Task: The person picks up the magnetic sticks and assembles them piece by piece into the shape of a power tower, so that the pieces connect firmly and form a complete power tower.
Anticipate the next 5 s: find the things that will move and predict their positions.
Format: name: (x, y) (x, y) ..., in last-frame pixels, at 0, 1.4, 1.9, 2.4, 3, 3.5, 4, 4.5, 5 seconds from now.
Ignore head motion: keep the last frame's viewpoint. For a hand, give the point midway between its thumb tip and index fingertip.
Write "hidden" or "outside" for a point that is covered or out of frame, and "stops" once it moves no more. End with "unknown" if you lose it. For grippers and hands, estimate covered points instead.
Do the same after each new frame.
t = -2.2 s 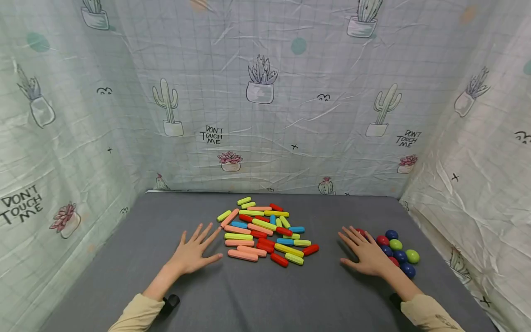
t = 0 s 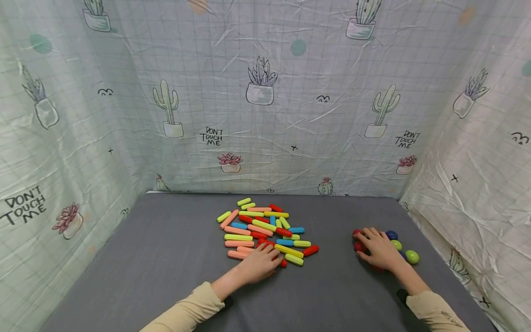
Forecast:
short red magnetic stick: (282, 263) (284, 267) (290, 265) (293, 267) (293, 267) (303, 263) stops
red magnetic ball: (358, 246) (358, 248) (330, 252) (304, 266) (308, 264) (317, 259) stops
left hand: (278, 266) (282, 272) (288, 270) (290, 271) (284, 272) (283, 238) stops
right hand: (354, 247) (354, 248) (325, 255) (299, 268) (302, 267) (312, 262) stops

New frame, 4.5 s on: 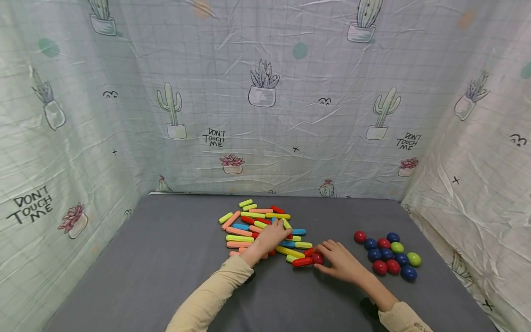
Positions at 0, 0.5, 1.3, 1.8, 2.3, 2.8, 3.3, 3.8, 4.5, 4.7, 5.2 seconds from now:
short red magnetic stick: (303, 262) (303, 261) (300, 266) (299, 268) (301, 280) (303, 285) (307, 280) (311, 274) (300, 272) stops
red magnetic ball: (318, 258) (318, 258) (314, 257) (313, 257) (312, 266) (313, 282) (312, 290) hidden hidden hidden hidden
short red magnetic stick: (289, 236) (290, 235) (300, 250) (303, 254) (300, 265) (304, 273) (306, 279) (314, 288) (308, 288) (305, 286) (301, 286)
red magnetic ball: (360, 237) (360, 237) (360, 237) (360, 237) (360, 237) (360, 237) (360, 237) (359, 237) (348, 242) (337, 247) (317, 261)
left hand: (285, 234) (286, 236) (294, 251) (296, 254) (292, 262) (300, 286) (311, 293) (317, 303) (296, 292) (293, 289) (288, 282)
right hand: (312, 261) (313, 261) (310, 260) (309, 261) (308, 269) (309, 287) (332, 254) (355, 234) (344, 243) (334, 249) (314, 264)

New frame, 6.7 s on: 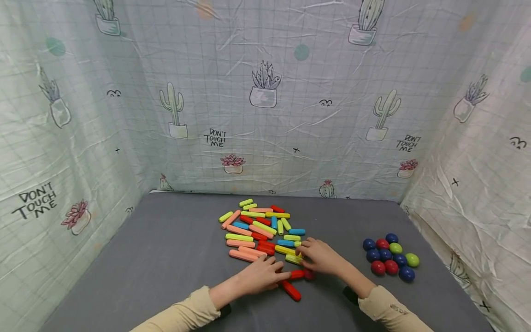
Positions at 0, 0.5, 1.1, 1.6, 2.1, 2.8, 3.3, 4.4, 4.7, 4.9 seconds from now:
short red magnetic stick: (292, 290) (293, 292) (294, 291) (297, 292) (301, 289) (304, 287) stops
red magnetic ball: (309, 274) (309, 275) (308, 271) (305, 266) (295, 263) stops
short lime green magnetic stick: (294, 259) (291, 259) (293, 253) (309, 247) (314, 263) (306, 266) stops
left hand: (284, 284) (285, 287) (285, 288) (286, 291) (288, 294) (294, 297) (294, 299) stops
right hand: (298, 261) (288, 263) (292, 254) (302, 249) (309, 264) (303, 269) (306, 267) (340, 244) (360, 239) (362, 241)

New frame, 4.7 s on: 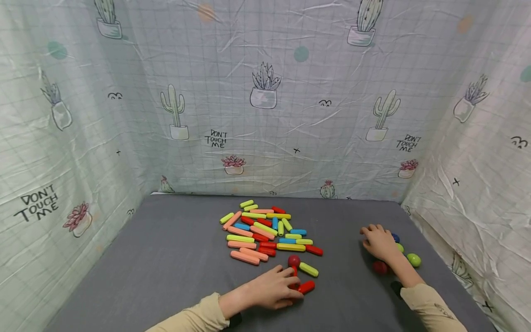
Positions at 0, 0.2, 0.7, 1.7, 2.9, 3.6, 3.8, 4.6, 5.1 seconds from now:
short red magnetic stick: (306, 288) (306, 287) (305, 289) (306, 288) (297, 288) (291, 284) stops
red magnetic ball: (294, 262) (293, 261) (292, 263) (291, 261) (303, 260) (307, 262) (309, 264) stops
short lime green magnetic stick: (309, 269) (308, 270) (307, 272) (305, 270) (310, 278) (304, 281) stops
dark blue magnetic ball: hidden (368, 243) (365, 244) (320, 276) (309, 296) (302, 298) stops
left hand: (297, 303) (297, 303) (300, 298) (300, 293) (293, 287) (289, 281) (287, 276) (297, 299) (299, 300)
right hand: (361, 240) (363, 242) (360, 246) (314, 279) (305, 277) (301, 282) (302, 281) (309, 251) (308, 250)

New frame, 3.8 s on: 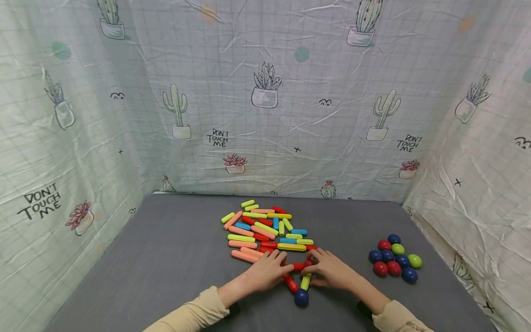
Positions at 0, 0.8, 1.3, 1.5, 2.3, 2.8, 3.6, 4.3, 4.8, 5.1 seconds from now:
short red magnetic stick: (312, 248) (313, 249) (311, 248) (313, 246) (320, 254) stops
short red magnetic stick: (267, 249) (267, 249) (267, 249) (267, 249) (267, 249) (267, 249) (272, 252) (270, 252) (282, 243) (286, 246)
left hand: (288, 276) (298, 299) (300, 301) (301, 300) (299, 297) (297, 294) (270, 256) (269, 253) (283, 249) (287, 250)
right hand: (303, 282) (310, 251) (309, 251) (311, 250) (313, 260) stops

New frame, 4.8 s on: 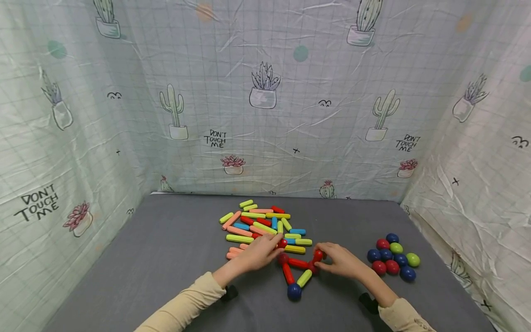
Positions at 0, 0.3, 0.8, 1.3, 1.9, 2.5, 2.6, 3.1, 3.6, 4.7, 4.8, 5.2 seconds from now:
short lime green magnetic stick: (280, 227) (280, 227) (280, 227) (280, 227) (280, 227) (280, 233) (280, 231) (273, 226) (289, 246) (296, 280) stops
left hand: (281, 249) (286, 250) (281, 249) (275, 238) (280, 234) (280, 235) (280, 233) (275, 224) (288, 246) (296, 283) (296, 285) (297, 288)
right hand: (313, 262) (313, 262) (313, 262) (313, 262) (313, 262) (312, 264) (312, 264) (313, 264) (312, 263) (331, 252) (341, 246) (364, 251)

